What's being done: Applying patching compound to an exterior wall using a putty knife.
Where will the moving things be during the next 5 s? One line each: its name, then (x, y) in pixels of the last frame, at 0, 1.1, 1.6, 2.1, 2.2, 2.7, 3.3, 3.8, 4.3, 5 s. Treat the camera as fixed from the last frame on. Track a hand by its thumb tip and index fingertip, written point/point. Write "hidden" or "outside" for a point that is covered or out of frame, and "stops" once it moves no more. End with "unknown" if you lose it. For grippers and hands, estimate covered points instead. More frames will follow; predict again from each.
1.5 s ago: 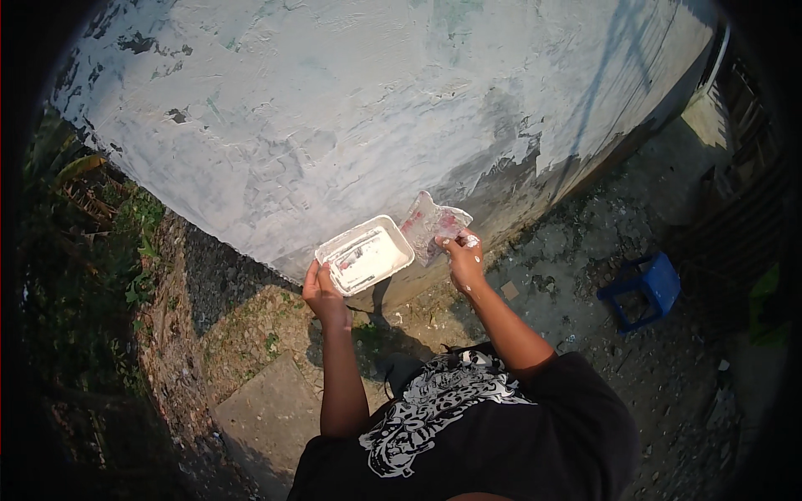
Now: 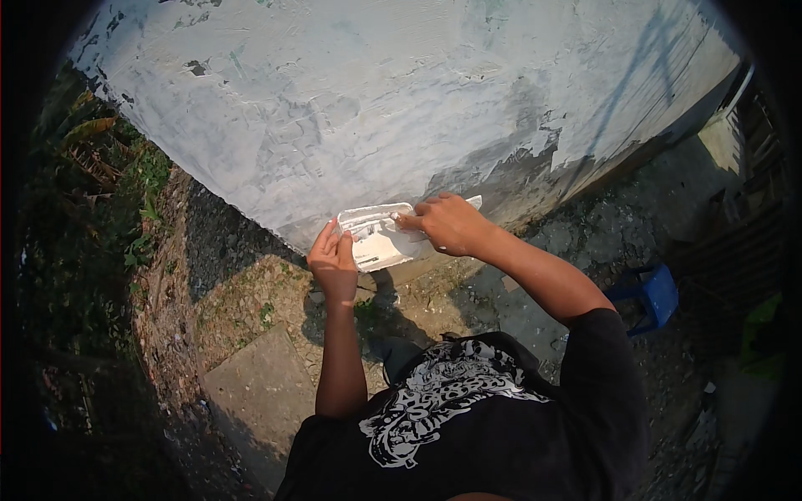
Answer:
white plastic tub of patching compound: (381, 237) (332, 272) (323, 272) (321, 273) (322, 268) (323, 268) (321, 278) (315, 278) (344, 246) (393, 223)
flat pink-stained putty scraper: (420, 225) (419, 219) (407, 214) (412, 210) (415, 214) (400, 218) (407, 208) (430, 196) (453, 199) (434, 213)
left hand: (347, 233)/(335, 219) (298, 282)/(285, 274) (288, 283)/(278, 275) (285, 285)/(276, 277) (285, 280)/(278, 272) (288, 283)/(281, 273) (283, 291)/(278, 281) (279, 294)/(273, 284) (303, 255)/(295, 245) (377, 234)/(359, 202)
right hand: (430, 227)/(403, 213) (433, 231)/(430, 214) (424, 225)/(421, 212) (412, 226)/(414, 207) (424, 229)/(421, 211) (417, 230)/(411, 216) (425, 217)/(423, 202) (429, 208)/(432, 192) (454, 205)/(454, 195) (447, 222)/(440, 203)

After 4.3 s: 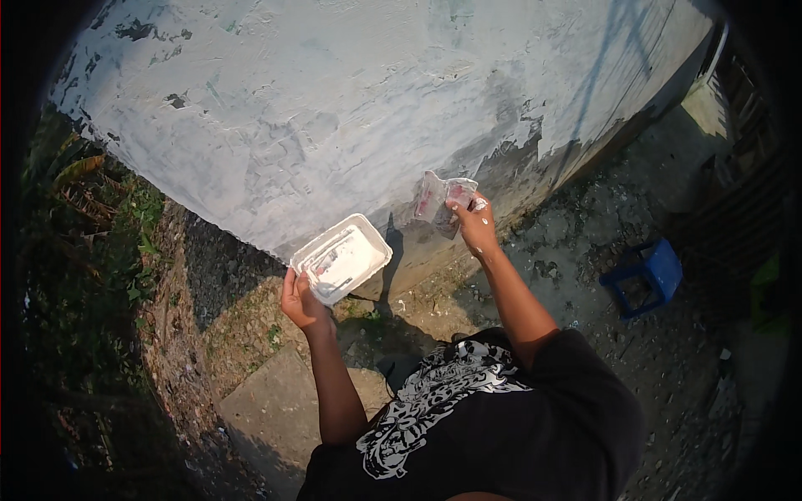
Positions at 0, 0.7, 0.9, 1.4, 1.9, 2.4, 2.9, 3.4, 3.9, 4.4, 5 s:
white plastic tub of patching compound: (341, 259) (383, 230) (380, 233) (386, 236) (405, 237) (436, 200) (439, 200) (440, 197) (435, 199) (435, 201) (436, 187)
flat pink-stained putty scraper: (442, 200) (424, 217) (414, 225) (409, 230) (471, 242) (537, 231) (538, 130) (547, 129) (538, 125) stops
left hand: (301, 273)/(293, 264) (370, 243)/(349, 214) (365, 246)/(344, 217) (375, 244)/(350, 216) (376, 236)/(361, 217) (399, 200)/(393, 184) (399, 206)/(395, 196) (401, 205)/(397, 194) (395, 209)/(388, 197) (394, 213)/(390, 201) (396, 198)/(392, 186)
right hand: (444, 206)/(443, 196) (438, 224)/(428, 206) (424, 231)/(421, 217) (427, 235)/(411, 219) (473, 221)/(467, 212) (548, 222)/(541, 217) (530, 141)/(532, 137) (549, 144)/(546, 131) (532, 139)/(532, 122) (533, 144)/(533, 130) (537, 139)/(537, 125)

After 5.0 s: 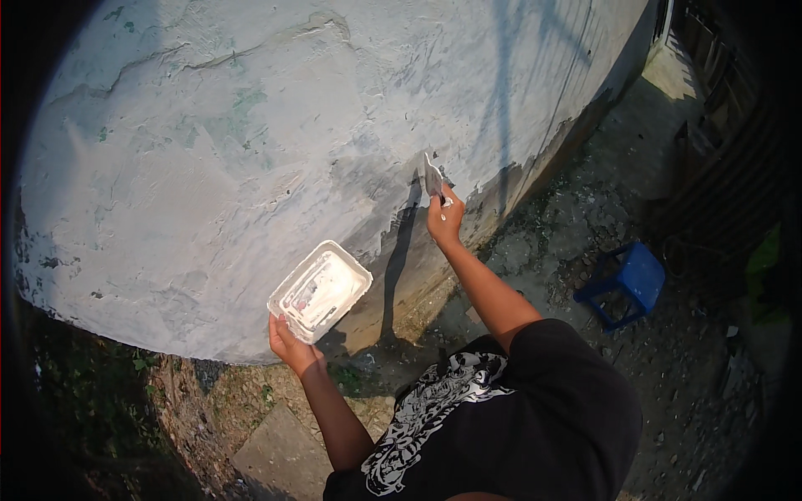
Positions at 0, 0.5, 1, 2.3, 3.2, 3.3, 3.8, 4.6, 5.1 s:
white plastic tub of patching compound: (320, 292) (305, 303) (318, 306) (359, 265) (348, 260) (352, 257) (352, 263) (346, 250) (370, 270)
flat pink-stained putty scraper: (434, 178) (402, 190) (400, 213) (438, 184) (419, 192) (421, 196) (443, 177) (423, 239) (421, 196)
left hand: (279, 315)/(279, 300) (268, 331)/(267, 317) (278, 329)/(277, 315) (312, 281)/(318, 268) (304, 275)/(310, 262) (308, 271)/(313, 257) (307, 277)/(313, 263) (301, 276)/(301, 262) (314, 281)/(325, 266)
right hand: (436, 198)/(436, 179) (408, 212)/(406, 188) (413, 232)/(406, 213) (442, 202)/(438, 185) (418, 212)/(417, 189) (429, 219)/(426, 194) (453, 175)/(452, 170) (440, 246)/(421, 230) (433, 194)/(424, 177)

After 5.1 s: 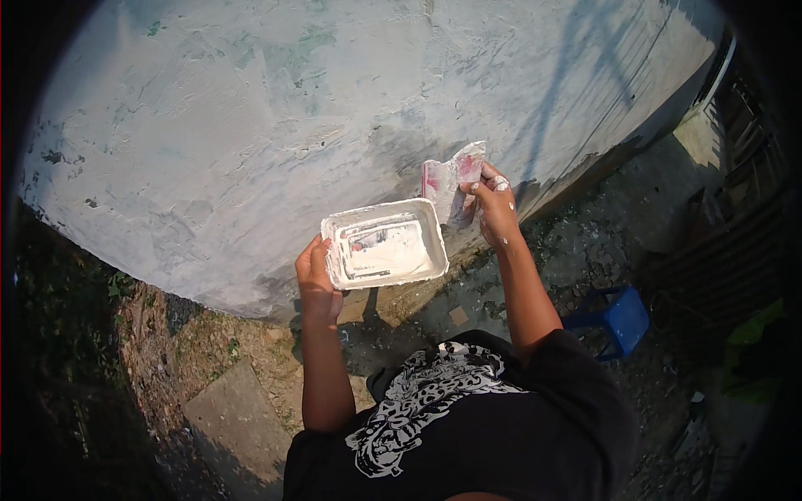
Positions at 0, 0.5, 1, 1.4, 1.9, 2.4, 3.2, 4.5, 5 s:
white plastic tub of patching compound: (383, 244) (375, 246) (369, 241) (353, 249) (371, 257) (364, 242) (363, 230) (353, 241) (358, 240)
flat pink-stained putty scraper: (452, 184) (448, 198) (441, 222) (446, 211) (394, 251) (395, 238) (380, 249) (411, 233) (391, 232)
left hand: (324, 241)/(337, 229) (321, 242)/(341, 234) (315, 239)/(334, 234) (307, 250)/(296, 236) (340, 249)/(326, 227) (332, 245)/(312, 223) (339, 243)/(317, 225) (331, 277)/(300, 250) (336, 273)/(307, 249)
right hand: (465, 185)/(459, 167) (463, 190)/(453, 176) (456, 213)/(443, 200) (467, 216)/(455, 180) (409, 240)/(382, 231) (418, 242)/(393, 221) (387, 255)/(371, 211) (427, 229)/(429, 198) (413, 241)/(395, 221)

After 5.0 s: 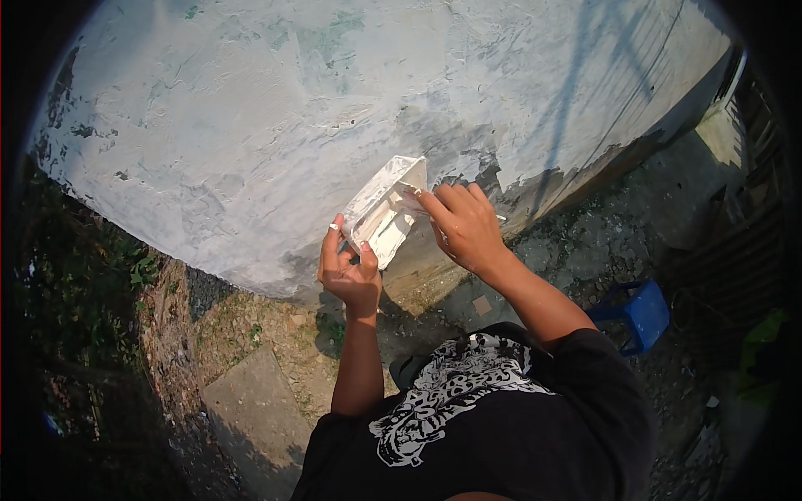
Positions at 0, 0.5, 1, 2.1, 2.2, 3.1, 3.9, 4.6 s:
white plastic tub of patching compound: (385, 210) (389, 214) (390, 210) (363, 248) (360, 251) (401, 226) (395, 220) (402, 218)
flat pink-stained putty scraper: (417, 203) (412, 221) (413, 235) (466, 167) (455, 168) (460, 188) (471, 159) (447, 178)
left hand: (363, 241)/(336, 218) (368, 238)/(341, 217) (366, 233)/(339, 214) (330, 266)/(316, 252) (328, 268)/(315, 256) (364, 235)/(360, 221) (359, 224)/(356, 211) (368, 218)/(366, 205)
right hand: (439, 212)/(421, 191) (419, 235)/(414, 205) (418, 241)/(413, 208) (450, 177)/(462, 170) (438, 177)/(455, 167) (468, 204)/(467, 193) (461, 179)/(472, 158) (465, 192)/(459, 174)

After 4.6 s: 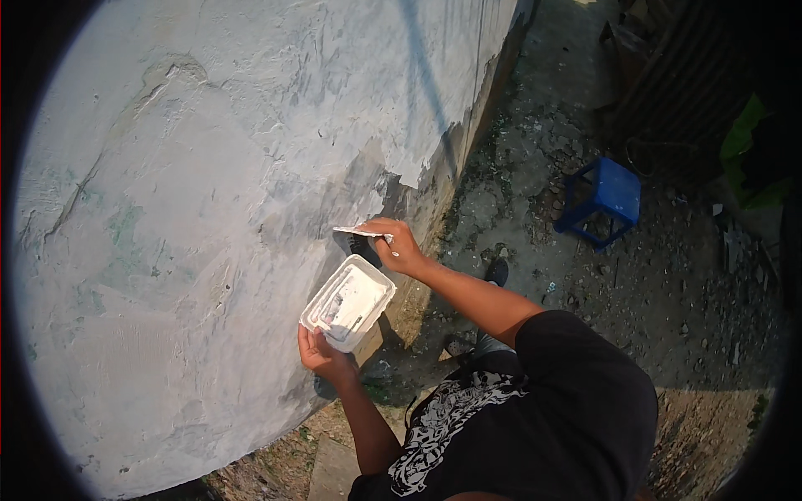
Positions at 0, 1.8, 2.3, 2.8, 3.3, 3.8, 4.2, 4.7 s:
white plastic tub of patching compound: (347, 303) (301, 380) (307, 352) (299, 341) (301, 337) (312, 337) (314, 335) (324, 361)
flat pink-stained putty scraper: (358, 233) (334, 253) (315, 296) (272, 343) (295, 376) (312, 381) (310, 383) (326, 339)
left hand: (318, 330)/(307, 316) (283, 418)/(273, 404) (281, 385)/(267, 373) (274, 371)/(269, 356) (270, 358)/(261, 339) (277, 360)/(275, 341) (278, 362)/(277, 344) (292, 381)/(274, 362)
right hand: (385, 233)/(367, 220) (355, 266)/(341, 246) (340, 298)/(316, 284) (292, 342)/(273, 333) (305, 355)/(279, 364) (323, 362)/(294, 370) (325, 365)/(296, 373) (343, 333)/(323, 327)

